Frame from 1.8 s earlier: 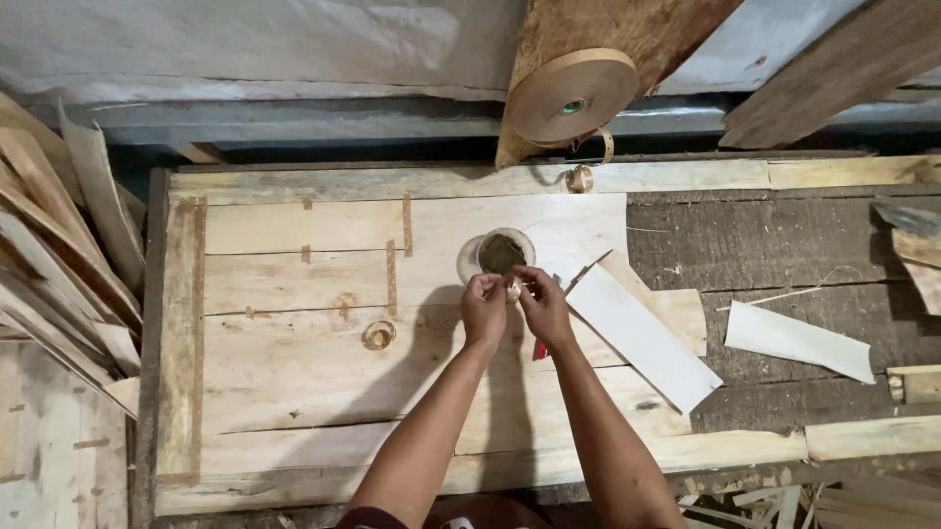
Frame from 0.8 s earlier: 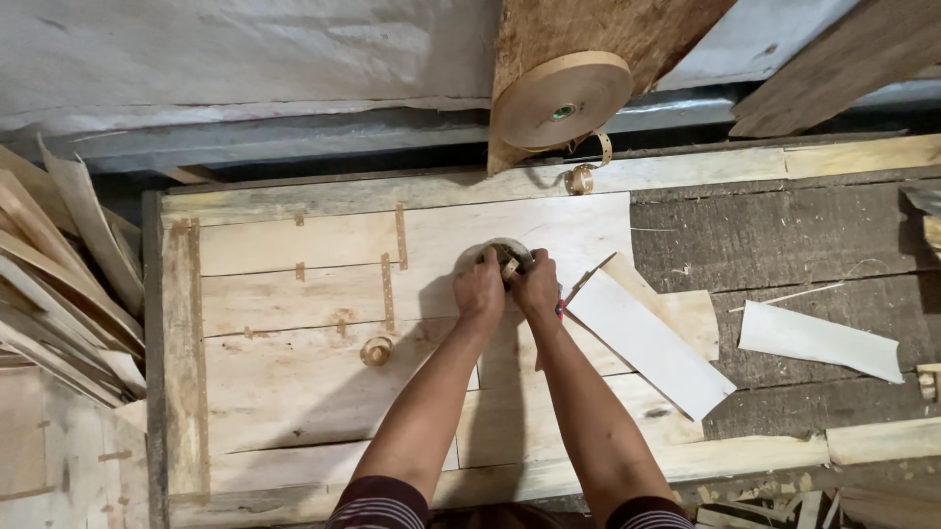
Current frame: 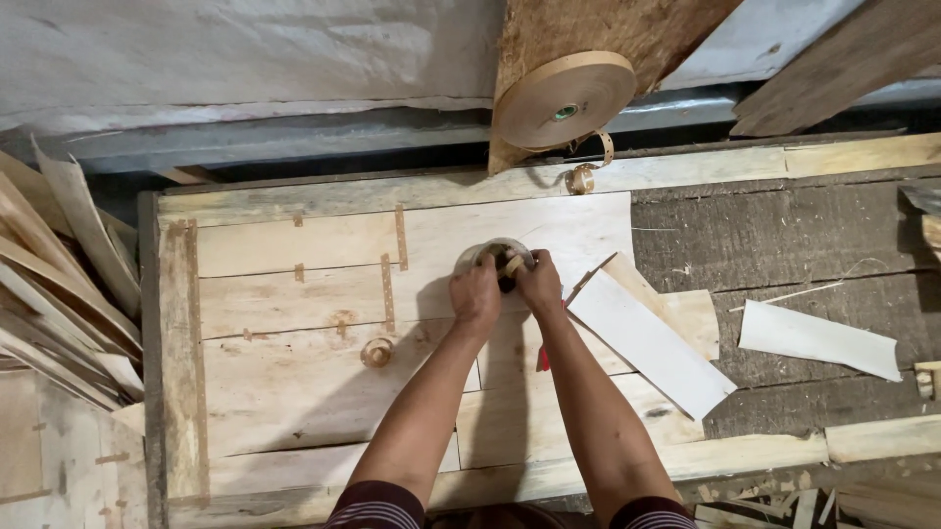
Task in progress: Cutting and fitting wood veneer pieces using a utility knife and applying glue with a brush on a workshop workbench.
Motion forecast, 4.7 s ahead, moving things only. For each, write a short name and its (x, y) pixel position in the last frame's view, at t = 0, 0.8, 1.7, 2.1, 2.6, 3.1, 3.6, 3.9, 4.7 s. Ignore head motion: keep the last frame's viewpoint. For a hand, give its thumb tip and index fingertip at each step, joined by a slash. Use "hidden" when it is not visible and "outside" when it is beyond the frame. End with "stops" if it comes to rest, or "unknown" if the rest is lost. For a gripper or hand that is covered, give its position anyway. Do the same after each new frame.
short strip of brown paper tape: (512, 264) (500, 276) (495, 294) (488, 289) (489, 297) (496, 300) (502, 310) (499, 313) (513, 338)
left hand: (488, 272)/(487, 259) (493, 291)/(485, 275) (483, 322)/(480, 313) (478, 321)/(481, 311) (484, 327)/(483, 318) (487, 336)/(484, 324) (488, 350)/(487, 338) (489, 351)/(487, 340) (496, 375)/(496, 364)
right hand: (516, 253)/(532, 259) (504, 269)/(531, 260) (505, 265)/(521, 262) (503, 267)/(513, 259) (498, 276)/(522, 257) (503, 266)/(530, 262) (511, 267)/(533, 256) (507, 270)/(535, 256) (536, 289)/(544, 286)

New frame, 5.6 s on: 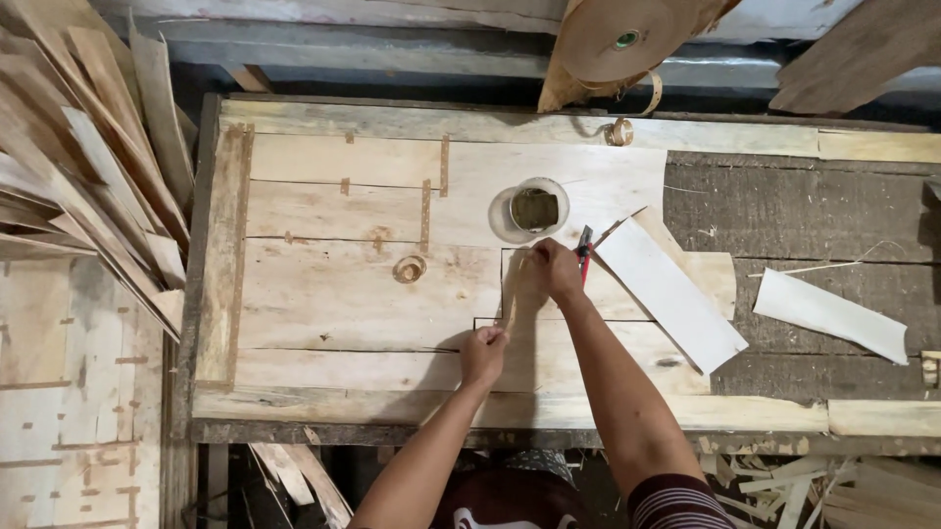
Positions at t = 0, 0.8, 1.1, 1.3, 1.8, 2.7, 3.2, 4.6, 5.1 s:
left hand: (507, 332)/(503, 332) (504, 330)/(509, 334) (503, 330)/(508, 336) (504, 329)/(507, 334) (506, 330)/(507, 335) (489, 277)/(487, 244) (491, 280)/(488, 245) (489, 281)/(501, 253) (489, 278)/(489, 245)
right hand: (532, 250)/(536, 249) (508, 244)/(511, 243) (508, 244)/(512, 244) (507, 244)/(510, 244) (504, 243)/(511, 242) (507, 240)/(511, 240) (506, 238)/(508, 240) (515, 240)/(517, 243) (507, 234)/(515, 242)

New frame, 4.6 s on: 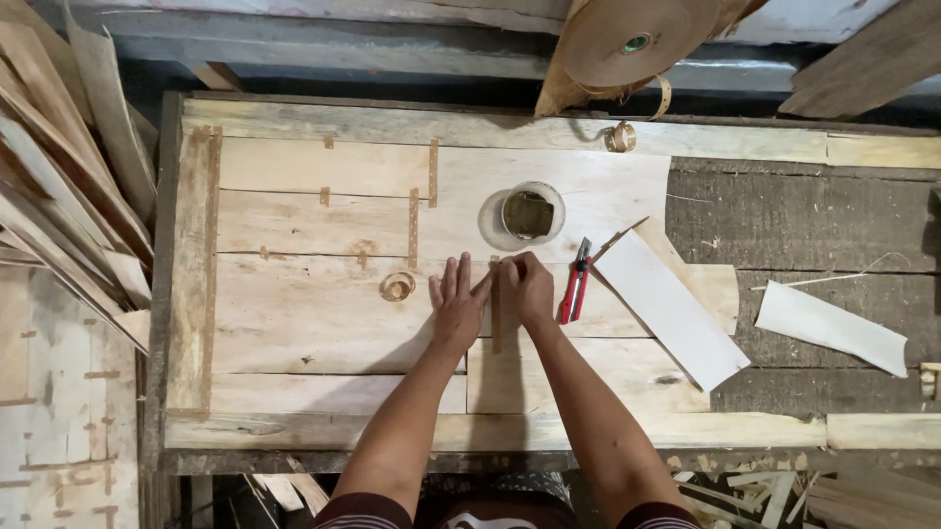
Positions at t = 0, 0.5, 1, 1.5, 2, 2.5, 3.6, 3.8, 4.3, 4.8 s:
right hand: (508, 261)/(511, 263) (500, 254)/(508, 261) (490, 257)/(506, 267) (488, 258)/(507, 268) (488, 257)/(504, 269) (489, 257)/(506, 268) (489, 259)/(507, 271) (485, 259)/(505, 269) (485, 263)/(507, 269) (487, 269)/(507, 274)

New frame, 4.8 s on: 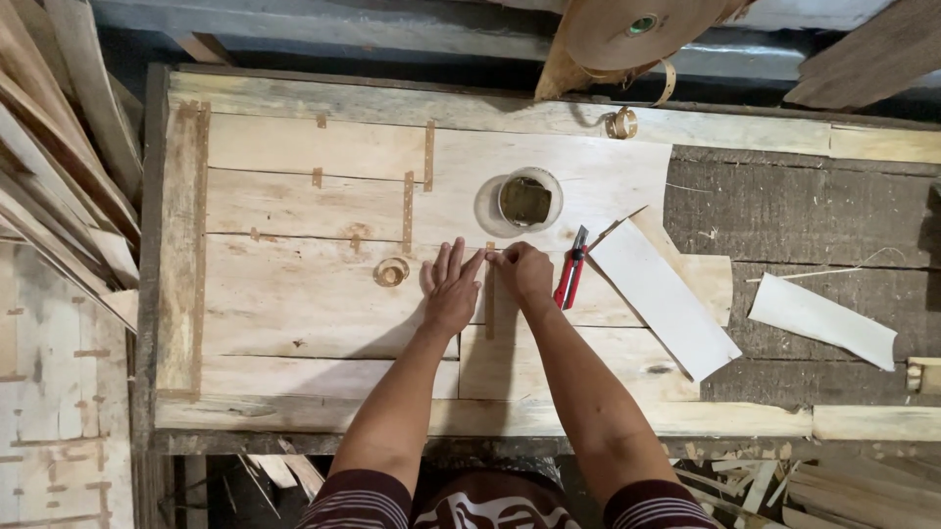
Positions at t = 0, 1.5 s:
right hand: (487, 255)/(508, 260) (486, 276)/(507, 253)

